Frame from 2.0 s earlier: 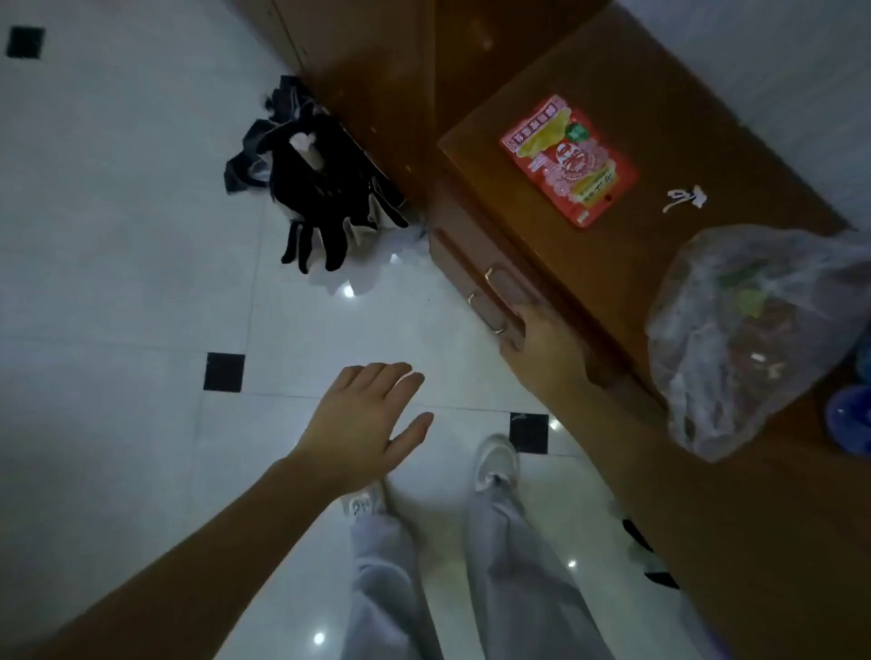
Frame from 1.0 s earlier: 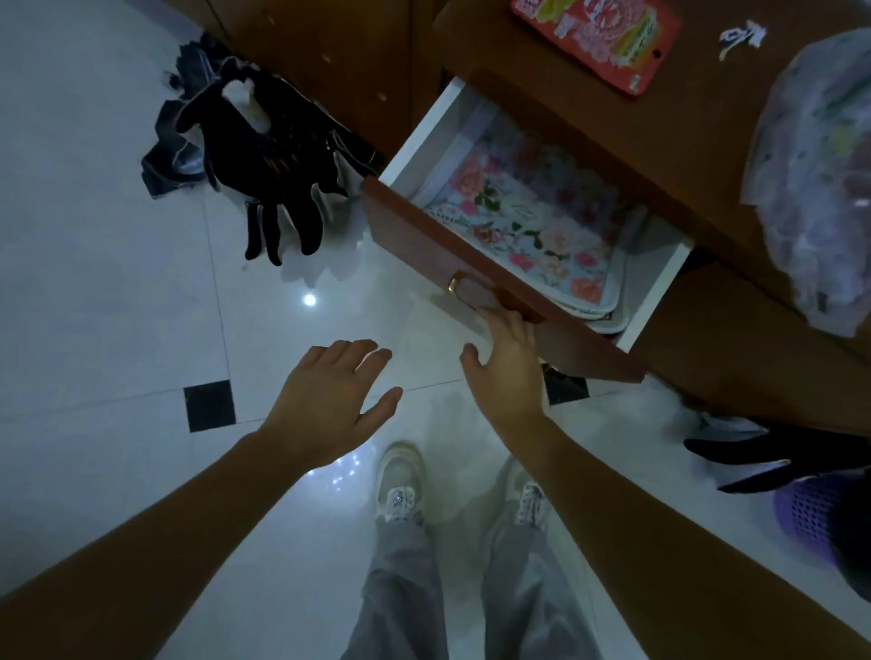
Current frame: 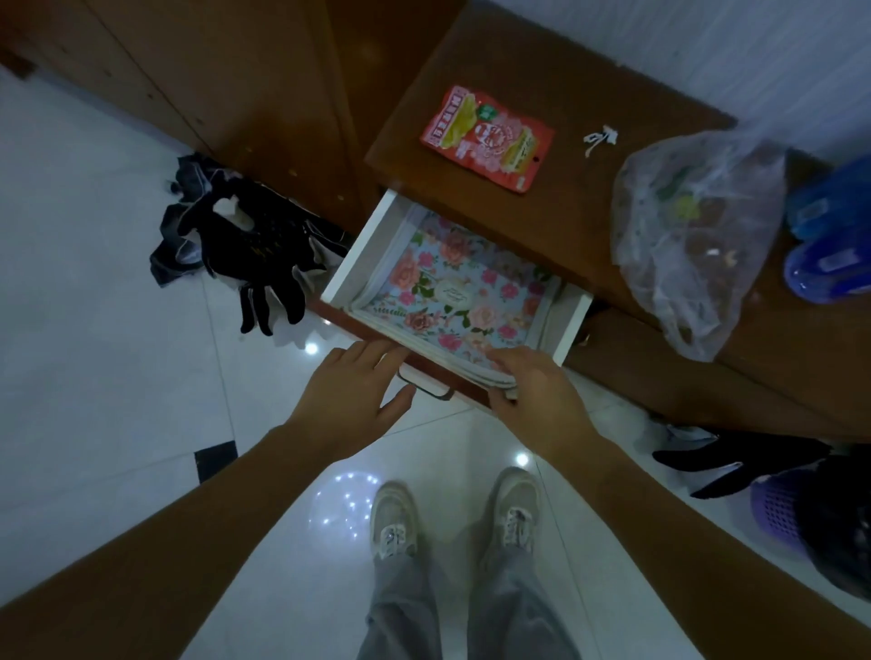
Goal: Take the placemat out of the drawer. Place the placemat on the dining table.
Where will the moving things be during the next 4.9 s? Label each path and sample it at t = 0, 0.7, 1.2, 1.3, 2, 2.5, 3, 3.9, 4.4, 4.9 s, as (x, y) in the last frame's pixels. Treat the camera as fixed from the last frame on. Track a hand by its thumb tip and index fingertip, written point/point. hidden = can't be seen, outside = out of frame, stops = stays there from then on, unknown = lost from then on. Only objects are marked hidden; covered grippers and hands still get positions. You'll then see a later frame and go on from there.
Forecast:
pink rose placemat: (453, 293) (454, 295) (457, 283) (457, 281) (475, 253) (528, 12) hidden hidden hidden hidden
left hand: (408, 387)/(400, 356) (429, 367)/(419, 352) (465, 354)/(454, 327) (461, 348)/(456, 320) (469, 281)/(465, 262) outside unknown
right hand: (495, 391)/(492, 357) (513, 384)/(508, 377) (530, 314)/(529, 315) (529, 312)/(529, 314) (542, 270)/(543, 253) unknown

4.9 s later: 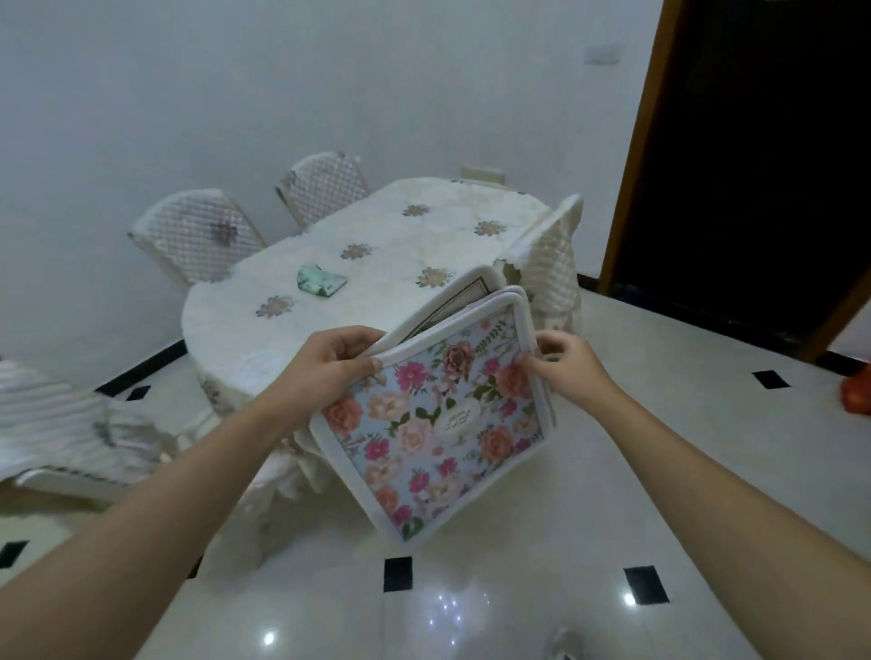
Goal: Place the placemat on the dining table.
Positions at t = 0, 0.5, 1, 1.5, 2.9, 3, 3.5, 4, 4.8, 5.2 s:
pink rose placemat: (442, 419) (478, 326) (523, 235) (583, 180) (487, 198) (480, 201) (479, 231) (474, 231) (461, 236) (460, 239)
cream floral placemat with dark line border: (449, 302) (440, 239) (496, 170) (544, 129) (436, 186) (433, 192) (439, 229) (432, 232) hidden hidden
left hand: (381, 358)/(394, 348) (412, 290)/(410, 289) (485, 202)/(478, 208) (541, 154)/(538, 162) (449, 195)/(449, 203) (447, 202)/(444, 210) (470, 246)/(457, 254) (456, 247)/(438, 251) (447, 252)/(434, 253) (447, 253)/(431, 256)
right hand: (514, 353)/(516, 342) (516, 278)/(516, 279) (556, 196)/(559, 197) (646, 158)/(648, 157) (498, 176)/(497, 175) (490, 179)/(489, 180) (496, 217)/(487, 214) (492, 213)/(481, 209) (488, 222)/(479, 215) (487, 225)/(480, 219)

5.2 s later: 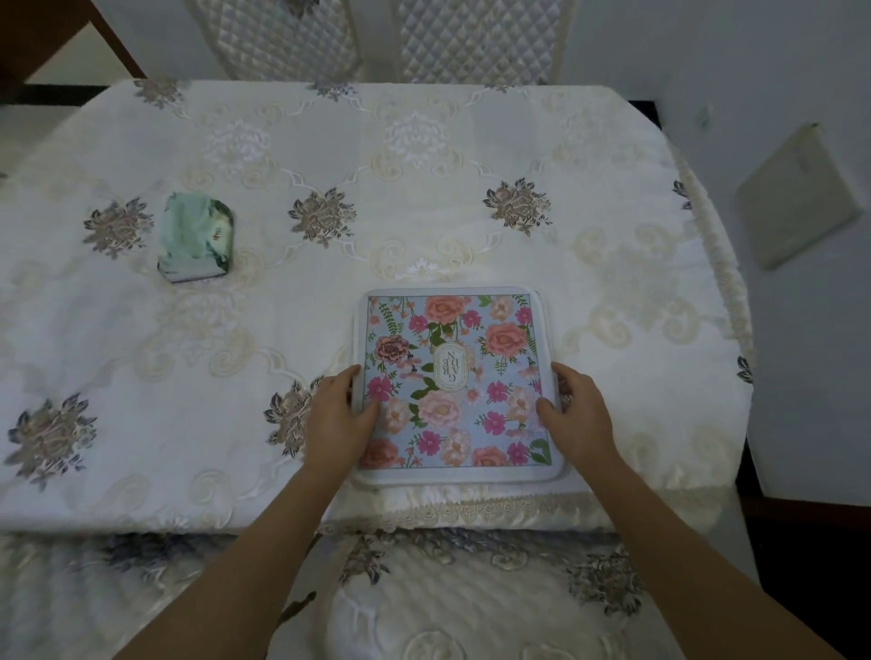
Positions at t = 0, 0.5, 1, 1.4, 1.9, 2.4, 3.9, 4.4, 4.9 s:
pink rose placemat: (452, 381) (453, 381) (454, 395) (419, 414) (164, 608) outside (97, 426) (119, 423) (101, 425)
left hand: (378, 397)/(359, 368) (372, 413)/(353, 387) (370, 433)/(356, 400) (321, 439)/(306, 403) outside outside outside (49, 379)/(60, 348) (10, 381)/(21, 362)
right hand: (540, 399)/(555, 365) (542, 415)/(552, 383) (547, 430)/(550, 396) (534, 414)/(531, 376) (329, 532)/(307, 486) outside (195, 448)/(217, 426) (151, 483)/(191, 462) (174, 433)/(186, 401)

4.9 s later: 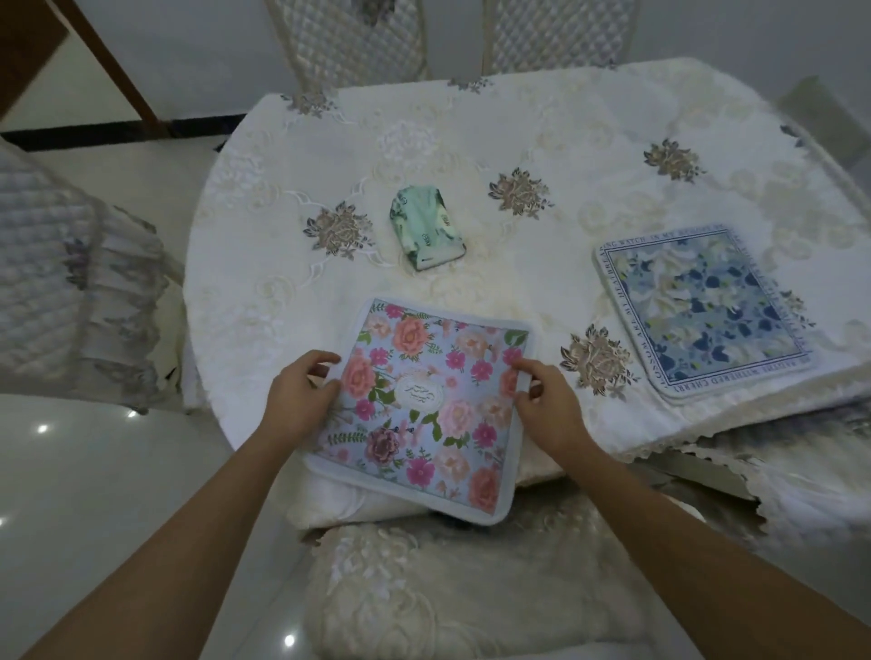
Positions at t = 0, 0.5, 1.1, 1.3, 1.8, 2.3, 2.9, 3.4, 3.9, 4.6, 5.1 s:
pink rose placemat: (422, 406) (478, 365) (473, 383) (478, 383) (469, 389) (486, 370) stops
left hand: (338, 379)/(339, 360) (423, 423)/(383, 391) (417, 421)/(406, 414) (412, 375)/(398, 362) (395, 370)/(384, 350) (400, 390)/(396, 371) (413, 409)/(389, 389) (440, 341)/(426, 328) (434, 334)/(417, 313) (432, 318)/(417, 307) (421, 324)/(407, 308)
right hand: (519, 390)/(514, 362) (515, 276)/(494, 267) (567, 353)/(563, 341) (570, 390)/(566, 373) (559, 401)/(557, 382) (572, 338)/(553, 320) (575, 378)/(566, 349) (507, 331)/(499, 308) (510, 322)/(507, 295) (509, 314)/(504, 291) (524, 312)/(518, 286)

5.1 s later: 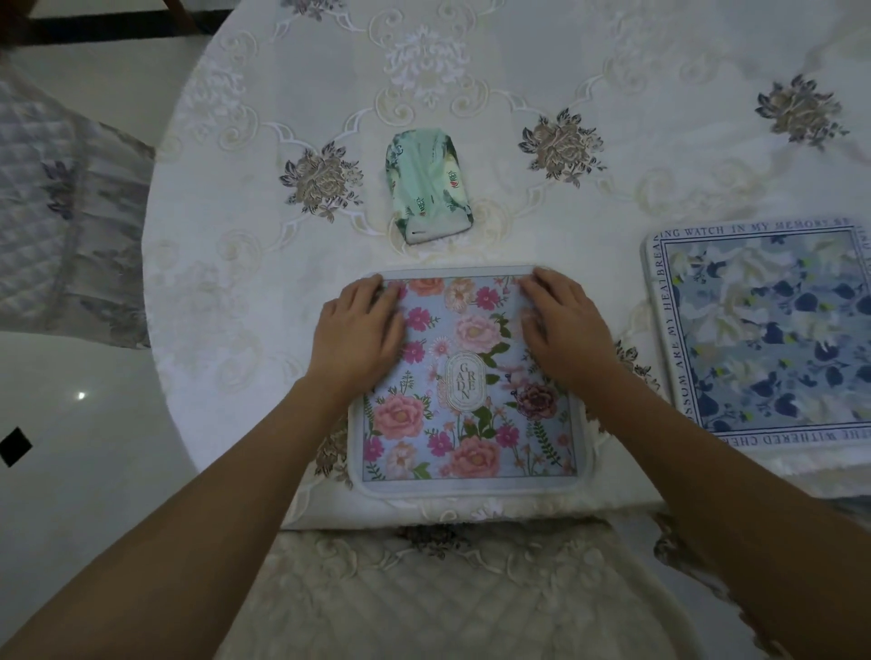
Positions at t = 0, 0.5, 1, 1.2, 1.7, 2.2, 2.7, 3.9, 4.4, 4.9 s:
left hand: (397, 317)/(388, 291) (396, 437)/(385, 411) (445, 529)/(444, 492) (414, 532)/(415, 504) (426, 534)/(419, 514) (371, 504)/(366, 468) (381, 414)/(367, 379) (385, 339)/(371, 304) (397, 451)/(377, 405) (472, 548)/(443, 487)
right hand: (531, 316)/(531, 280) (551, 449)/(559, 397) (494, 525)/(473, 476) (541, 530)/(513, 483) (530, 525)/(505, 488) (597, 502)/(588, 450) (557, 404)/(564, 355) (527, 332)/(529, 285) (554, 453)/(563, 396) (596, 505)/(590, 461)

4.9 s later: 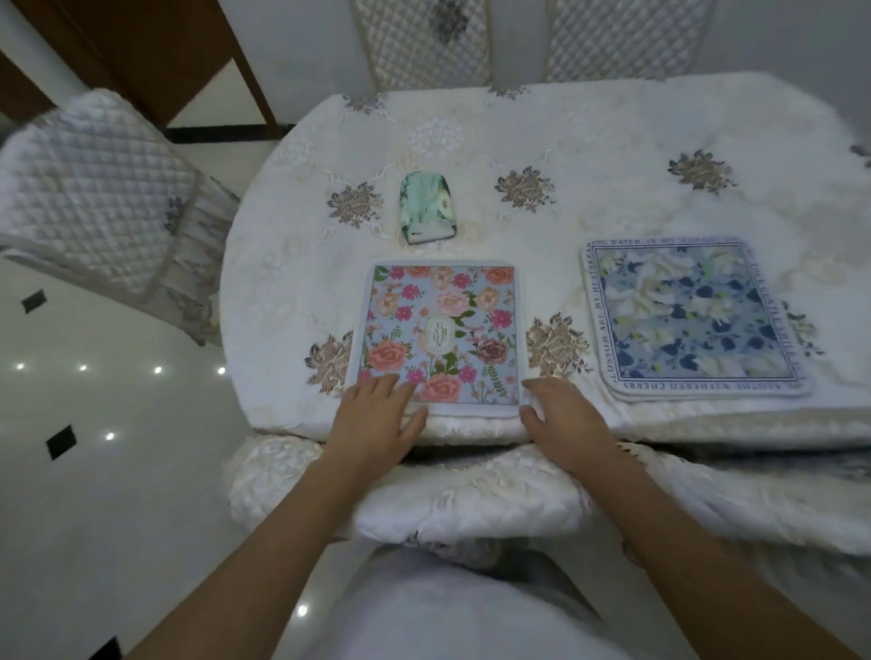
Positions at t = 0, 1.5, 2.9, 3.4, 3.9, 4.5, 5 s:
blue floral placemat with lettered border: (690, 313) (690, 313) (685, 315) (701, 341) (651, 394) outside outside
left hand: (423, 408)/(412, 386) (761, 476)/(710, 439) (637, 323)/(618, 309) (654, 355)/(642, 334) (590, 481)/(586, 459) outside outside
right hand: (524, 404)/(525, 380) outside (776, 327)/(773, 301) (801, 352)/(790, 318) (769, 341)/(752, 312) outside outside

